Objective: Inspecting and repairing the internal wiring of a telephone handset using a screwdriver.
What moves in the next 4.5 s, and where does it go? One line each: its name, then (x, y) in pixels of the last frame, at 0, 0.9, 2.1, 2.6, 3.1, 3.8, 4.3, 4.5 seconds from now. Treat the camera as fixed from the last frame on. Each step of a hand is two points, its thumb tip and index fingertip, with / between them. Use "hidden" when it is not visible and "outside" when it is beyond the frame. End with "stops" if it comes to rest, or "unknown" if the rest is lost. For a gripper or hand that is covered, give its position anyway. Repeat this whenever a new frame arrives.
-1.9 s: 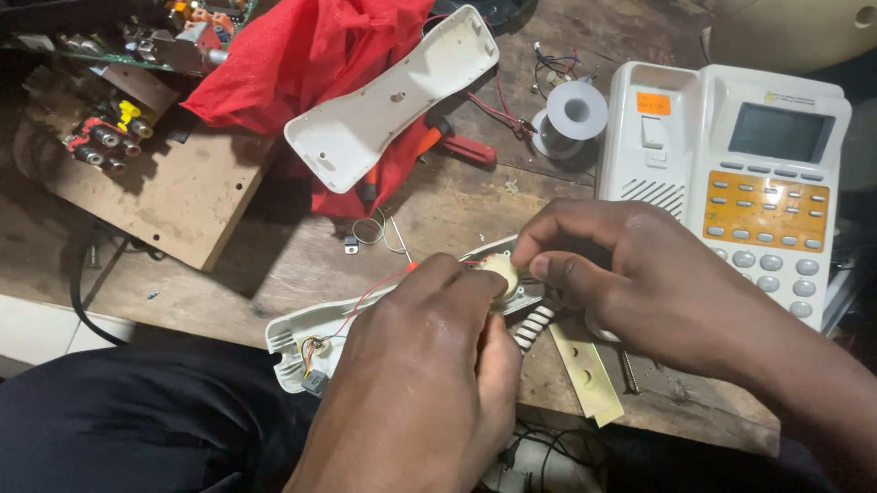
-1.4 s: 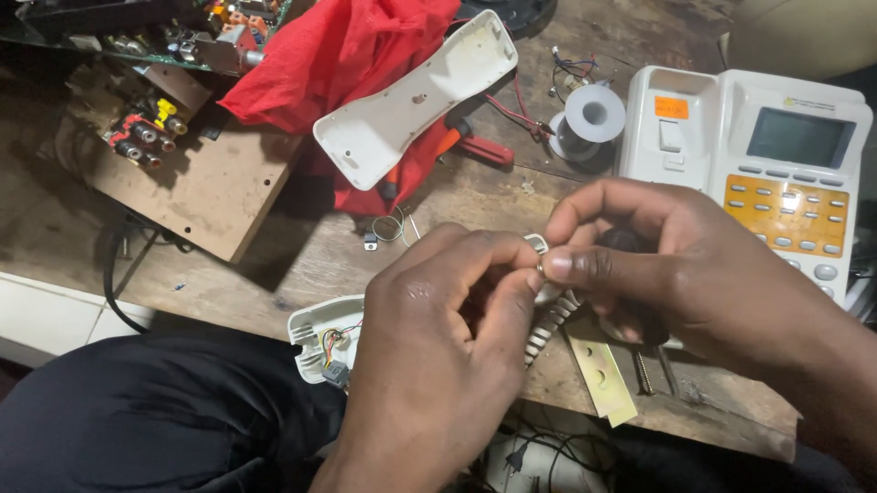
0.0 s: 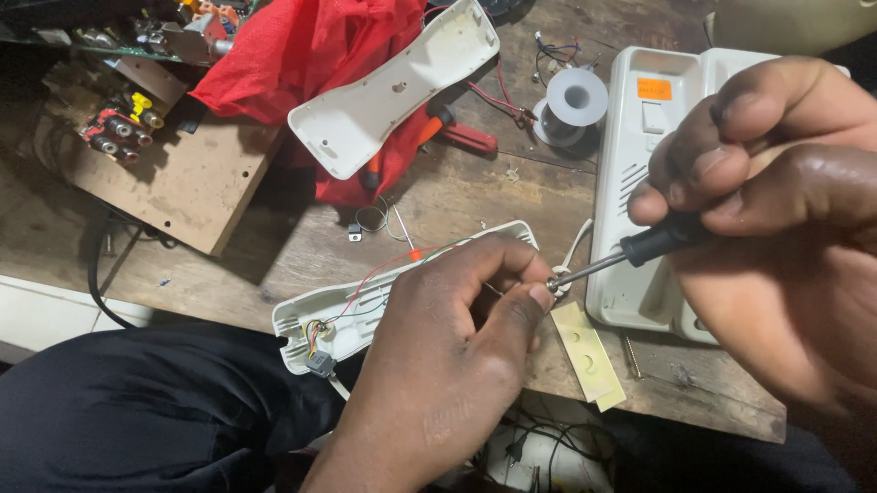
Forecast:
white handset shell with speaker and wiring: (384, 304) (384, 304) (384, 304) (384, 304) (411, 286) (423, 284) (415, 283) (409, 300)
black-handled screwdriver: (651, 244) (567, 270) (584, 213) (590, 203) (508, 244) (520, 227) (521, 222) (539, 206)
small metal screw: (552, 283) (501, 248) (530, 182) (532, 150) (446, 217) (463, 186) (467, 179) (485, 164)
left hand: (536, 291)/(546, 297) (476, 249)/(500, 240) (439, 214)/(461, 172) (392, 213)/(408, 191) (435, 279)/(406, 226) (411, 281)/(424, 258) (461, 305)/(421, 230) (472, 324)/(446, 272)
right hand: (737, 215)/(746, 136) (571, 277)/(548, 268) (555, 242)/(544, 217) (550, 219)/(546, 235) (481, 247)/(476, 227) (483, 239)/(473, 216) (491, 233)/(484, 228) (490, 213)/(496, 217)

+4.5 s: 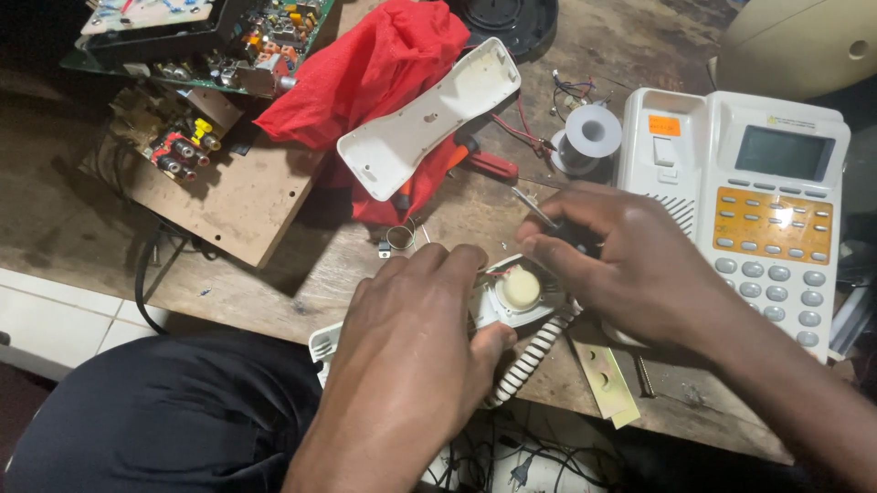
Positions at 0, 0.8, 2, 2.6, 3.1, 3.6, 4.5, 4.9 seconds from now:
white handset shell with speaker and wiring: (445, 315) (444, 315) (480, 380) (495, 351) (486, 337) (444, 293) (464, 297) (455, 305)
black-handled screwdriver: (565, 231) (579, 240) (527, 384) (538, 309) (544, 292) (563, 287) (578, 238) (569, 242)
small metal screw: (515, 192) (525, 215) (461, 386) (485, 280) (498, 257) (513, 237) (538, 202) (539, 228)
left hand: (502, 339)/(477, 290) (521, 327)/(496, 261) (555, 275)/(515, 261) (514, 394)/(481, 329) (504, 376)/(494, 308) (468, 327)/(486, 250) (510, 285)/(502, 282) (521, 274)/(512, 282)
right hand: (521, 237)/(523, 240) (560, 255)/(540, 251) (501, 409)/(500, 412) (502, 327)/(512, 342) (513, 319)/(508, 329) (520, 314)/(526, 330) (559, 265)/(548, 226) (569, 265)/(570, 220)

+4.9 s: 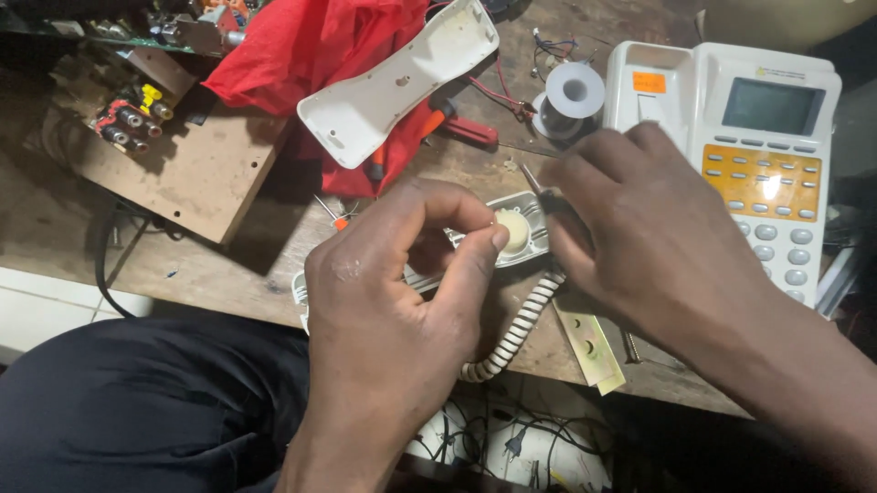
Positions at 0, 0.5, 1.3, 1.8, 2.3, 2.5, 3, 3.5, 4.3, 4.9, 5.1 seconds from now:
black-handled screwdriver: (551, 205) (532, 168) stops
small metal screw: (514, 187) (513, 231) hidden hidden hidden hidden hidden hidden hidden hidden hidden
left hand: (491, 231)/(480, 238) (499, 223)/(513, 239) (478, 284)/(468, 224) (471, 289)/(469, 227) (463, 286)/(465, 239) (465, 287)/(467, 235) (472, 286)/(468, 228) (476, 288)/(470, 220) (473, 289)/(465, 234) (472, 289)/(465, 244) (473, 287)/(466, 232)
right hand: (549, 227)/(549, 180) (512, 241)/(516, 234) (544, 225)/(549, 219) (555, 285)/(536, 227) (525, 216)/(525, 205) (528, 206)/(534, 210) (532, 204)/(523, 214) (535, 198)/(533, 218) (539, 214)/(563, 262) (516, 239)/(535, 245) (524, 223)/(519, 235)

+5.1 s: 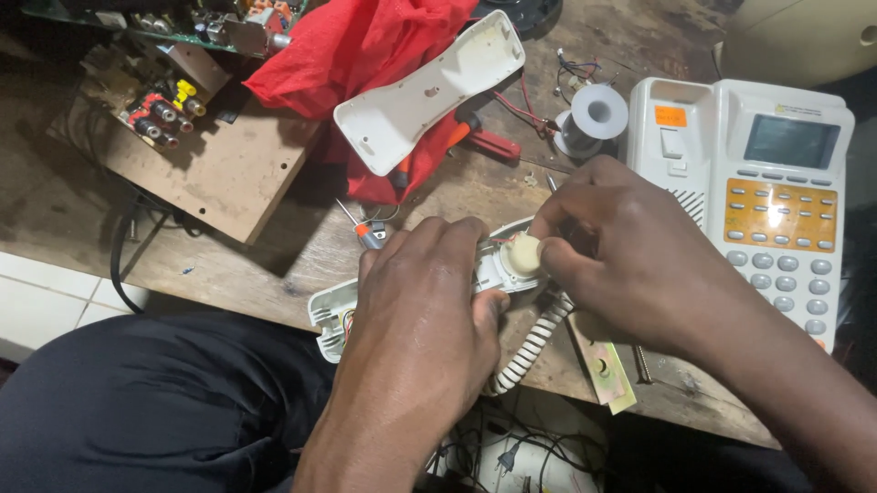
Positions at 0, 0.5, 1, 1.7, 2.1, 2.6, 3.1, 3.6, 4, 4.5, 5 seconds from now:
white handset shell with speaker and wiring: (436, 285) (435, 283) (437, 283) (436, 283) (432, 266) (446, 302) stops
orange and grey precision screwdriver: (367, 236) (367, 236) (367, 236) (367, 236) (367, 236) (367, 236) (376, 268) (365, 219) (681, 303) (711, 311) (676, 244)
small metal screw: hidden hidden hidden hidden (538, 239) (544, 245) (408, 200) (114, 101) (434, 241) (543, 299) hidden
left hand: (492, 303)/(487, 248) (498, 299)/(513, 254) (500, 303)/(518, 250) (505, 299)/(497, 216) (484, 298)/(505, 223) (525, 273)/(549, 238) (207, 89)/(233, 115) (74, 138)/(134, 118) (418, 238)/(420, 252) (530, 302)/(533, 309) (546, 334)/(552, 342)
right hand: (546, 242)/(538, 253) (533, 254)/(536, 260) (533, 254)/(533, 250) (547, 251)/(536, 249) (542, 246)/(527, 241) (548, 257)/(531, 213) (357, 237)/(425, 250) (386, 233)/(409, 231) (631, 292)/(630, 289) (672, 290)/(666, 268) (638, 228)/(660, 201)

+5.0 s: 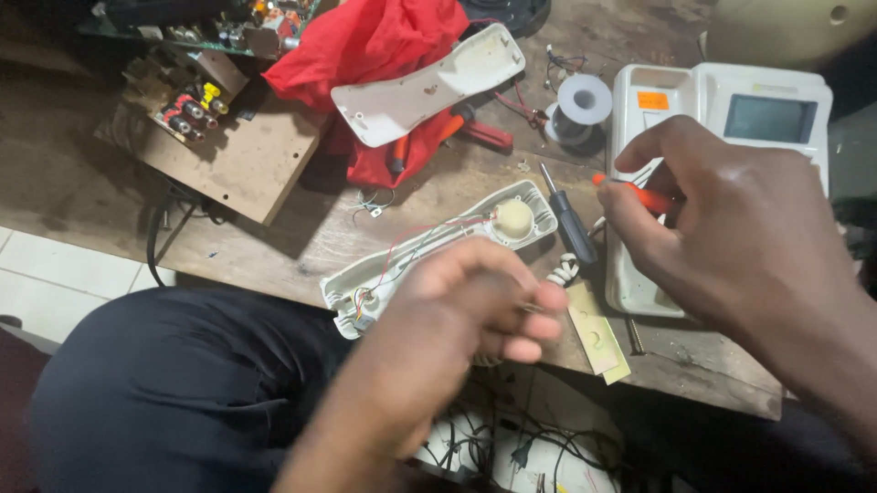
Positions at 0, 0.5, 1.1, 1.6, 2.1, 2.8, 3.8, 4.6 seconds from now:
white handset shell with speaker and wiring: (438, 252) (438, 252) (420, 245) (407, 249) (426, 241) stops
orange and grey precision screwdriver: (633, 192) (576, 187) stops
orange and grey precision screwdriver: (452, 126) (452, 126) (478, 137) (505, 149) (603, 188) (609, 191) (610, 188) (587, 256)
small metal screw: hidden hidden hidden hidden (491, 226) (488, 223) (482, 213) (480, 212)
white handset cover: (429, 89) (429, 89) (432, 88) (451, 87) stops
left hand: (524, 283)/(530, 290) (502, 292)/(503, 308) (509, 306)/(519, 319) (506, 304)/(511, 310) (483, 236)/(485, 244) (480, 229)/(478, 234) (476, 224)/(475, 231) (472, 221)/(480, 226)
right hand: (612, 192)/(633, 168) (580, 213)/(605, 211) (439, 161)/(441, 125) (540, 134)/(530, 135) (672, 164)/(657, 161) (683, 166)/(666, 157) (692, 163)/(673, 161) (568, 279)/(539, 240)

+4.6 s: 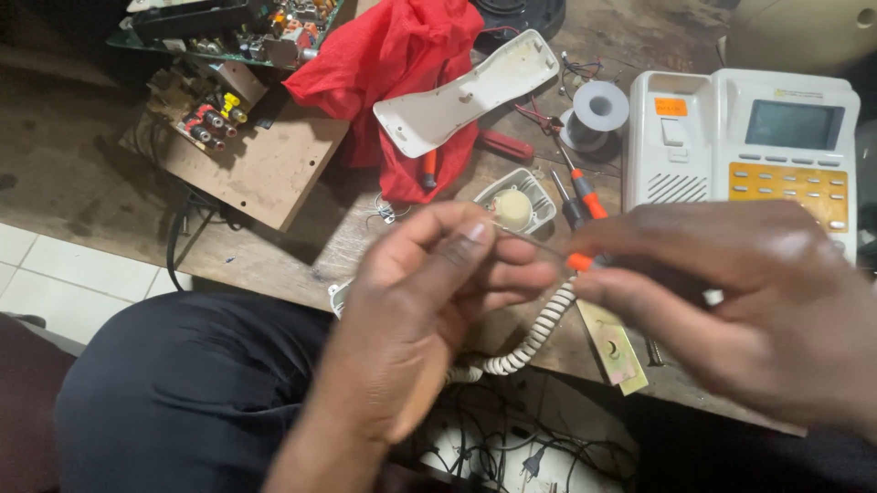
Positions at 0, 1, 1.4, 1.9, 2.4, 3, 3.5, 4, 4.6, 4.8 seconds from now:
orange and grey precision screwdriver: (603, 267) (618, 246) (628, 232) (665, 155) (615, 146) (605, 150) stops
small metal screw: (493, 222) (492, 231) (497, 220) (542, 178) (518, 179) stops
left hand: (485, 231)/(493, 236) (475, 218)/(478, 228) (472, 214)/(489, 228) (499, 249)/(443, 186) (485, 259)/(467, 205) stops
right hand: (583, 291)/(554, 250) (588, 261)/(586, 241) (594, 253)/(624, 234) (649, 163)/(644, 148) (614, 146)/(607, 147) (601, 150)/(593, 160) (587, 156)/(583, 160) (594, 157)/(588, 159) (590, 158)/(584, 158) (595, 151)/(587, 152)

